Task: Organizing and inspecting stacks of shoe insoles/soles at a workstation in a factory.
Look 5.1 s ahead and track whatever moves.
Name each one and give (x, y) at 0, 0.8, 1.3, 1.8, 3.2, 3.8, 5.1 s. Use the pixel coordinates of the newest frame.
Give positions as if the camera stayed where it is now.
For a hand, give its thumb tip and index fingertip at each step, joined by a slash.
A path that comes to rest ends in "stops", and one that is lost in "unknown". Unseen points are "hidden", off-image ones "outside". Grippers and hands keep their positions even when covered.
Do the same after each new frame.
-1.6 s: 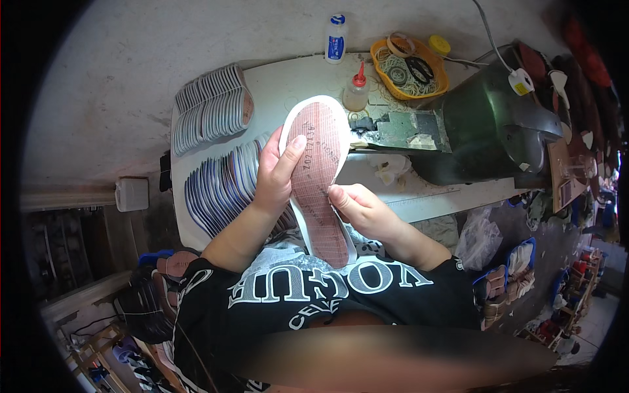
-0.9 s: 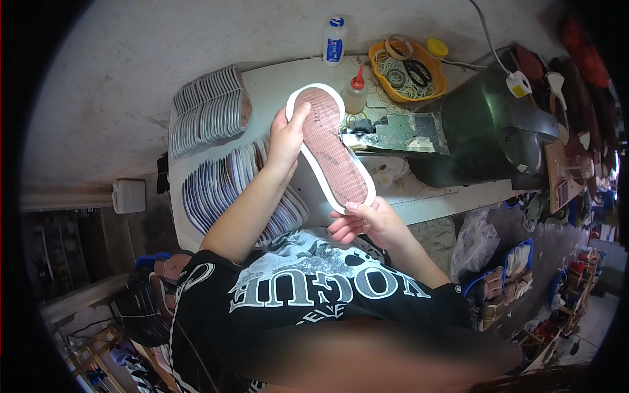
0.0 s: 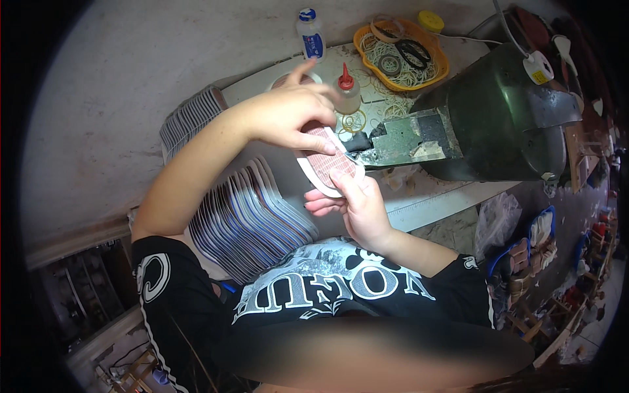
pink insole with grey-white edging: (316, 152) (299, 171) (283, 189) (327, 221) (311, 158) (306, 157) (359, 204)
left hand: (327, 148)/(333, 122) (321, 156)/(304, 152) (321, 151)/(301, 153) (333, 161)/(322, 184) (302, 131)/(289, 103) (304, 138)/(305, 124) (343, 184)/(332, 215)
right hand: (340, 171)/(319, 175) (350, 156)/(326, 164) (341, 156)/(325, 162) (343, 160)/(331, 167) (321, 186)/(307, 186) (331, 165)/(311, 172) (359, 206)/(350, 200)

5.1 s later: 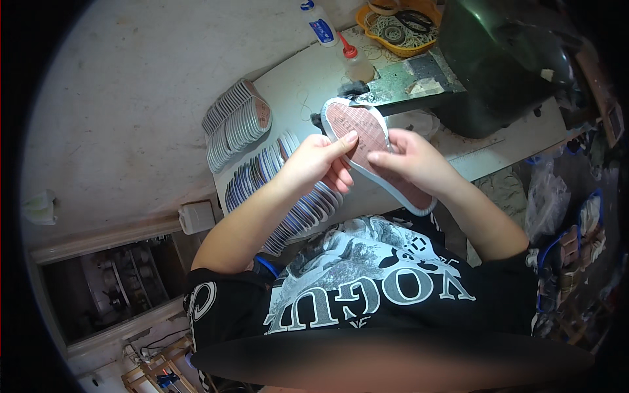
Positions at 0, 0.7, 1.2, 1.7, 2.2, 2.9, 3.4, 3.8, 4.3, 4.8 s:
pink insole with grey-white edging: (371, 152) (348, 140) (299, 133) (297, 160) (302, 163) (319, 146) (343, 107) (333, 145) (330, 152) (326, 174)
left hand: (353, 132)/(347, 166) (326, 113)/(320, 146) (290, 106)/(302, 106) (312, 164)/(316, 153) (295, 152)/(299, 143) (308, 128)/(298, 115) (323, 72)/(326, 78) (293, 171)/(281, 160) (320, 185)/(313, 170) (312, 185)/(306, 172)
right hand: (370, 152)/(364, 151) (380, 171)/(373, 181) (321, 172)/(320, 175) (334, 163)/(343, 161) (348, 169)/(349, 160) (360, 179)/(354, 173) (365, 129)/(359, 142) (356, 173)/(372, 173) (352, 167)/(348, 152) (332, 179)/(336, 176)

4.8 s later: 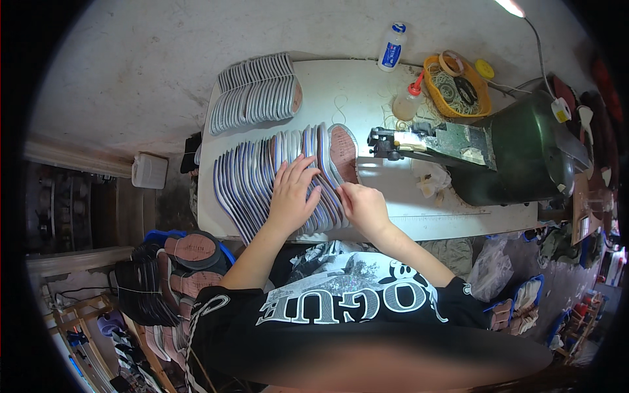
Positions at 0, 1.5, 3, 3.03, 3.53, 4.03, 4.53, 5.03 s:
pink insole with grey-white edging: (327, 172) (377, 173) (381, 130) (380, 131) (352, 145) (345, 163) (365, 185) (409, 184)
left hand: (318, 190)/(317, 175) (356, 134)/(362, 125) (395, 134)/(384, 119) (394, 134)/(383, 119) (388, 133)/(368, 133) (385, 132)/(374, 143) (393, 128)/(381, 148) (402, 133)/(375, 161)
right hand: (341, 193)/(342, 190) (397, 172)/(383, 179) (405, 146)/(382, 149) (406, 145)/(382, 149) (405, 139)/(385, 148) (403, 134)/(387, 143) (403, 137)/(389, 142) (413, 219)/(398, 207)

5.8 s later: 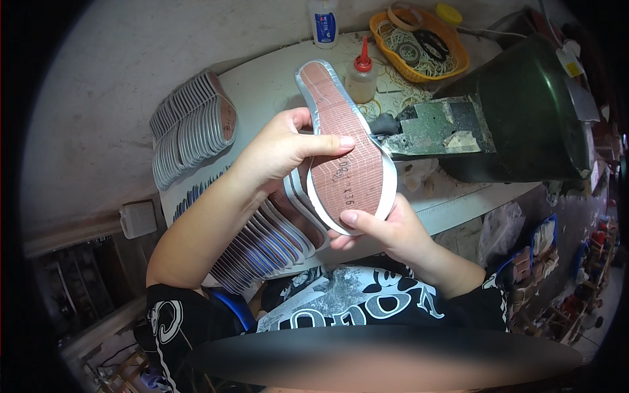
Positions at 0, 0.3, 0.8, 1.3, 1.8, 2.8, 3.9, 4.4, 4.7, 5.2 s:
pink insole with grey-white edging: (344, 152) (337, 149) (325, 144) (292, 164) (358, 199) (287, 196) (288, 208) (321, 194) (356, 158) (299, 175)
left hand: (355, 146)/(344, 128) (343, 140)/(353, 81) (337, 138)/(322, 115) (329, 136)/(296, 137) (362, 161)/(327, 193) (255, 170)/(262, 181) (301, 228)/(300, 215) (292, 159)/(283, 140) (342, 104)/(321, 94) (245, 213)/(217, 192)
right hand: (349, 214)/(333, 207) (351, 179)/(330, 184) (363, 160)/(334, 163) (369, 138)/(342, 146) (356, 193)/(348, 170) (318, 247)/(317, 243) (330, 220)/(341, 219) (361, 246)/(349, 233) (388, 216)/(373, 222) (326, 212)/(332, 187)

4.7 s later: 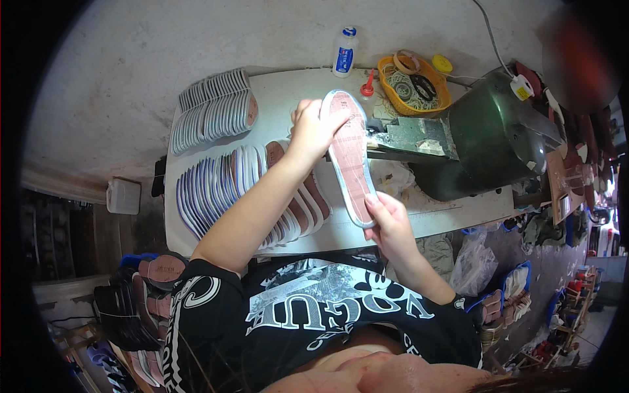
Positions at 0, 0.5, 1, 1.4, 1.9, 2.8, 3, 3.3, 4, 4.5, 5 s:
pink insole with grey-white edging: (350, 157) (300, 169) (317, 151) stops
pink insole with grey-white edging: hidden (278, 183) (275, 182) (288, 204) (332, 206) (343, 161) (352, 152) (342, 134) (328, 135) (304, 181) (329, 185)
left hand: (347, 115)/(332, 108) (249, 186)/(230, 162) (264, 218)/(256, 200) (281, 179)/(281, 160) (322, 172)/(326, 156) (331, 115)/(332, 112) (342, 106)/(344, 107) (334, 90)/(317, 94) (347, 133)/(330, 125) (343, 142)/(324, 154) (343, 126)/(329, 147)
right hand: (370, 196)/(357, 204) (316, 202)/(325, 183) (289, 199)/(293, 199) (318, 219)/(318, 213) (330, 197)/(315, 175) (357, 207)/(338, 218) (367, 192)/(343, 194) (360, 161)/(336, 162) (364, 140)/(335, 148) (360, 141)/(343, 148) (349, 188)/(335, 192)

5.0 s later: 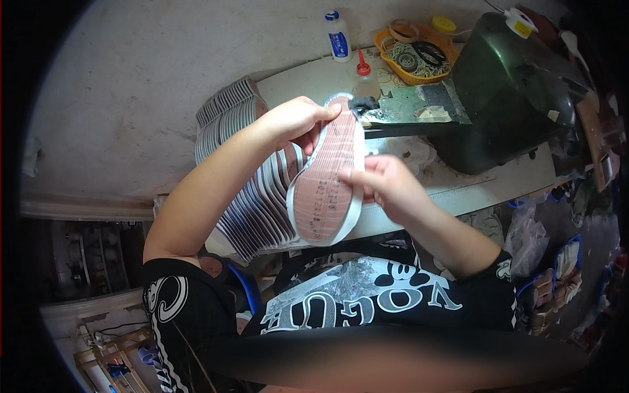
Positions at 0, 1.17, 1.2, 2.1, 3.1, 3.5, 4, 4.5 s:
pink insole with grey-white edging: (329, 172) (334, 126) (334, 126) (304, 131) (347, 136) (295, 154) (294, 160) (294, 160)
pink insole with grey-white edging: hidden hidden hidden hidden hidden hidden (300, 177) (283, 181)
left hand: (339, 110)/(330, 134) (334, 105)/(320, 96) (328, 102)/(308, 85) (323, 121)/(311, 121) (343, 119)/(321, 138) (276, 139)/(274, 140) (285, 198)/(263, 171) (258, 186)/(247, 172)
right hand: (343, 173)/(336, 178) (342, 160)/(335, 160) (340, 155)/(332, 157) (352, 120)/(334, 133) (380, 176)/(372, 183) (321, 187)/(328, 181) (304, 200)/(313, 200) (315, 206)/(318, 200)

